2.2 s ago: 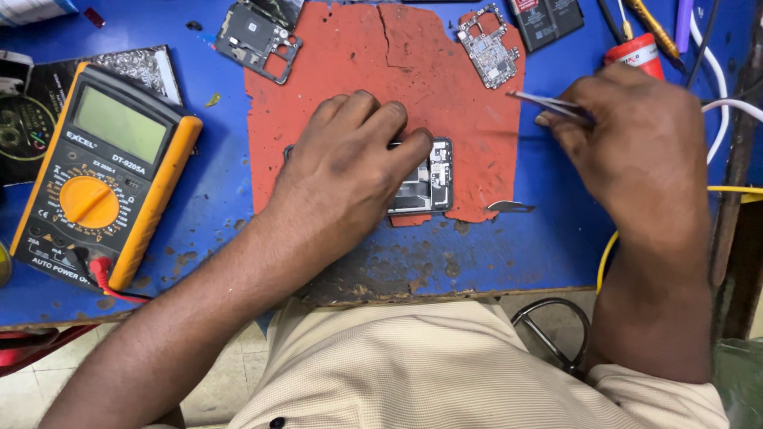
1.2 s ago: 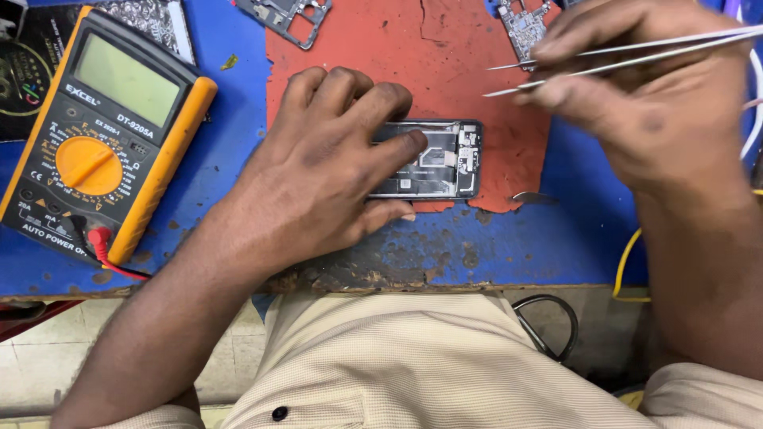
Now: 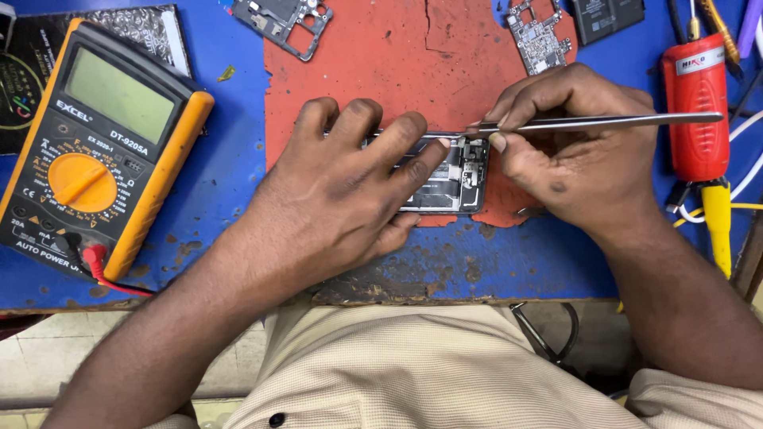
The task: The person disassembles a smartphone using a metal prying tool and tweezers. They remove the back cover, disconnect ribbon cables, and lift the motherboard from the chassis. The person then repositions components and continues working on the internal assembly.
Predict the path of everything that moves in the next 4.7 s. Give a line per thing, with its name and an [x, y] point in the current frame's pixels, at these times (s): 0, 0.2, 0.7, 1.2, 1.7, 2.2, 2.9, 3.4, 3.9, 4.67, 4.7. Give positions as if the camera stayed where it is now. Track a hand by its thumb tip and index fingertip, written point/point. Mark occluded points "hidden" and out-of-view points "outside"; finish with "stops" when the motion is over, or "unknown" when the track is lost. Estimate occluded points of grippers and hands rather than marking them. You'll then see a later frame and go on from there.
metal tweezers: [589, 124] [592, 118] [594, 128] [588, 122] [497, 150] [506, 116] [500, 133] [457, 172] [411, 158] [387, 148] [394, 146]
open smartphone chassis: [411, 174] [413, 173] [411, 176] [411, 172] [410, 177] [409, 177] [409, 177] [379, 177] [351, 170] stops
left hand: [410, 225]/[432, 142] [412, 224]/[437, 144] [405, 228]/[434, 153] [405, 225]/[440, 147] [403, 229]/[442, 150] [404, 230]/[439, 153] [405, 229]/[437, 154] [356, 232]/[365, 110] [339, 219]/[328, 98] [338, 228]/[324, 98] [337, 230]/[324, 97]
right hand: [502, 129]/[514, 116] [505, 128]/[518, 112] [512, 131]/[521, 121] [509, 130]/[518, 125] [458, 144]/[466, 128] [472, 125]/[467, 114] [477, 141]/[468, 122] [444, 149]/[451, 134] [406, 139]/[456, 129] [375, 136]/[417, 117] [378, 134]/[420, 114]

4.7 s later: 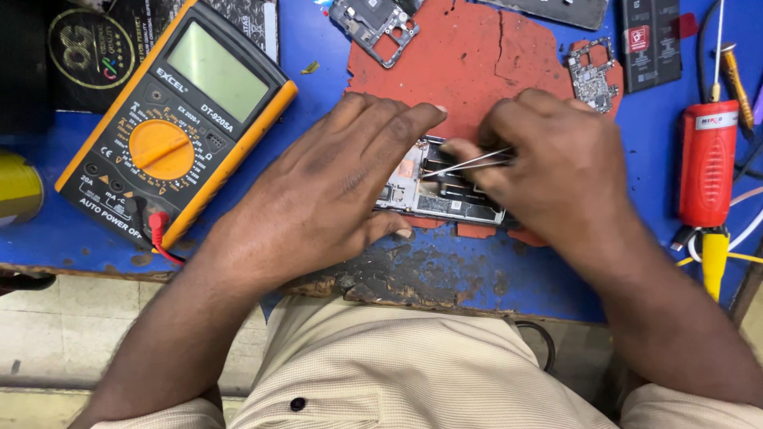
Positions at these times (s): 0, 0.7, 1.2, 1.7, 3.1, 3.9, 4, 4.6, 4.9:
metal tweezers: [470, 162] [558, 151] [655, 110] [646, 202] stops
open smartphone chassis: [429, 179] [452, 171] [513, 77] [483, 115] [497, 168] stops
phone motherboard: [591, 79] [591, 79] [591, 79] [591, 79] [556, 108] [530, 106] [529, 107] [518, 114] [519, 116]
left hand: [403, 235]/[434, 108] [408, 221]/[465, 98] [544, 98]/outside [507, 124]/[513, 15] [512, 182]/[548, 108] [508, 176]/[540, 106] [507, 176]/[539, 106] [509, 179]/[543, 112] [513, 180]/[547, 115]
right hand: [446, 148]/[492, 136] [508, 158]/[503, 129] [538, 145]/[532, 122] [599, 177]/[598, 145] [631, 109]/[669, 69] [598, 121]/[621, 106] [599, 123]/[622, 108] [590, 125]/[603, 113] [587, 123]/[597, 110]

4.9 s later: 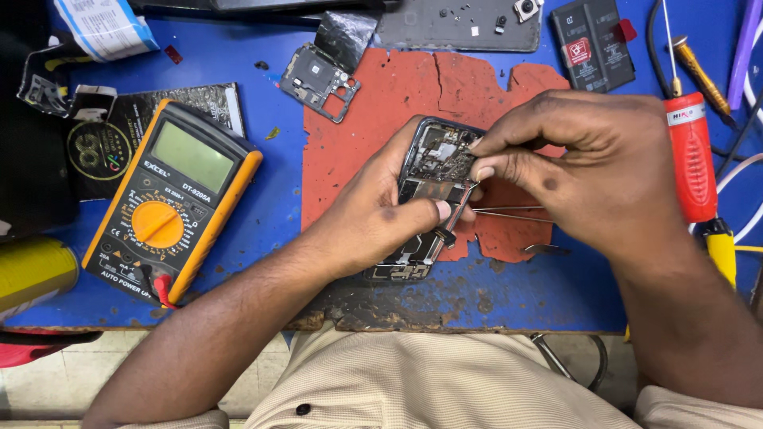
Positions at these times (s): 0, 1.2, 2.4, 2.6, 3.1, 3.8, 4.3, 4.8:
open smartphone chassis: [427, 199] [435, 199] [419, 186] stops
phone motherboard: [444, 153] [452, 153] [429, 138] [426, 138] [427, 137] [436, 140] stops
left hand: [441, 207]/[461, 149] [446, 172]/[459, 157] [439, 173]/[444, 136] [435, 177]/[441, 136] [433, 177]/[437, 134] [381, 123]/[449, 123] [385, 128]/[442, 123] [394, 124]/[443, 123]
right hand: [483, 151]/[484, 140] [464, 160]/[506, 106] [480, 144]/[497, 101] [476, 150]/[485, 126] [472, 156]/[482, 127] [482, 145]/[488, 132] [476, 142]/[481, 123] [469, 137]/[491, 100]

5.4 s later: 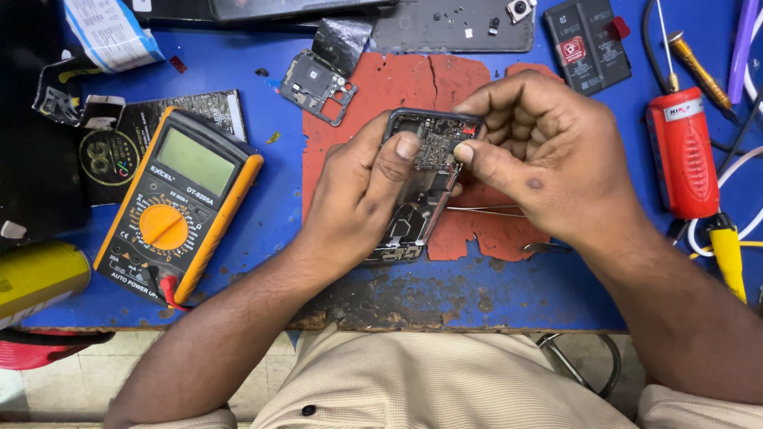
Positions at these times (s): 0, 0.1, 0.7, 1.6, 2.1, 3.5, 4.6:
metal tweezers: [501, 210] [501, 210] [501, 210] [501, 215] [613, 77] [486, 79] [454, 128]
open smartphone chassis: [420, 186] [419, 186] [417, 186] [365, 153] [422, 187] [415, 190] [410, 190]
phone motherboard: [436, 143] [436, 142] [430, 138] [347, 101] [380, 158] [373, 182] [378, 184]
left hand: [411, 138]/[434, 134] [426, 151]/[437, 140] [421, 149]/[435, 133] [355, 111]/[339, 87] [385, 172]/[370, 108] [371, 230]/[373, 187] [368, 228]/[377, 186]
right hand: [464, 150]/[466, 111] [464, 151]/[468, 113] [485, 132]/[469, 99] [504, 243]/[505, 199] [600, 82]/[618, 84] [454, 127]/[477, 101] [426, 166]/[431, 146]

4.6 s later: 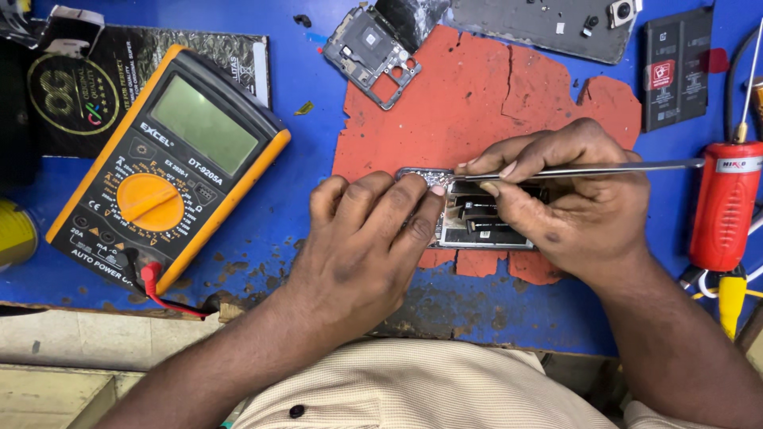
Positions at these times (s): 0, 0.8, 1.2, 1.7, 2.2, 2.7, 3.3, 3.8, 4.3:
phone motherboard: [434, 191] [437, 195] [436, 197] [435, 198] [435, 199] [436, 210] [436, 204] [437, 210] [439, 226]
left hand: [410, 239]/[434, 195] [409, 238]/[429, 194] [406, 246]/[429, 193] [421, 240]/[425, 198] [415, 242]/[423, 198] [420, 242]/[428, 181] [412, 239]/[430, 192] [420, 218]/[430, 184] [430, 207]/[437, 177]

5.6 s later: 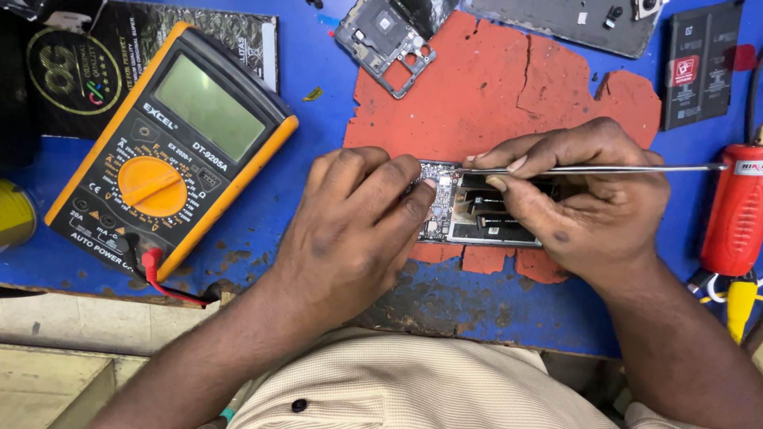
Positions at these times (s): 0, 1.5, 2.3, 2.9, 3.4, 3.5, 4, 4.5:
metal tweezers: [589, 170] [588, 176] [583, 185] [572, 193] [577, 189] [578, 189] [577, 192] [573, 193]
right hand: [506, 174]/[532, 160] [507, 183]/[533, 165] [501, 180]/[527, 166] [493, 183]/[516, 171] [494, 179]/[520, 166] [494, 180]/[518, 169] [497, 185]/[520, 174] [491, 187]/[513, 176]

